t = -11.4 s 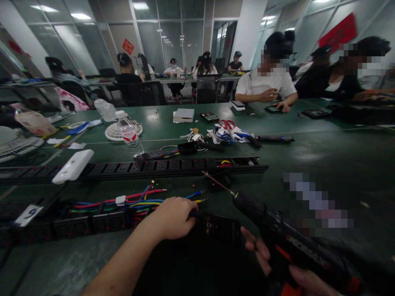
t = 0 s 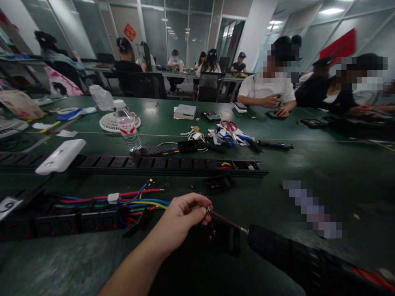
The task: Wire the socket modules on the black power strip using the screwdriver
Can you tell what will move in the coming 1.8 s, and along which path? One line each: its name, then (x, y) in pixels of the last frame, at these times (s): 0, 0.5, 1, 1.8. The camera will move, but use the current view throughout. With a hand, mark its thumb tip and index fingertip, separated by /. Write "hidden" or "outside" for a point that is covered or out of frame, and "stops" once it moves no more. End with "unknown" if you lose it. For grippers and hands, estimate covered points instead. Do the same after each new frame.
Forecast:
black and orange cordless screwdriver: hidden hidden (299, 253) (267, 231)
small brass screw: (209, 210) (211, 188) (212, 174) (195, 169)
left hand: (209, 208)/(211, 206) (192, 213)/(199, 202) (192, 225)/(192, 224) (192, 224)/(195, 223)

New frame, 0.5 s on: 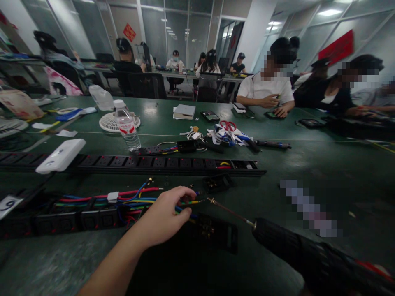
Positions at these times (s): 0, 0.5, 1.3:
black and orange cordless screwdriver: hidden (296, 250) (265, 228)
small brass screw: (210, 187) (211, 172) (194, 168)
left hand: (191, 211)/(198, 200) (191, 222)/(191, 222) (191, 222)/(194, 221)

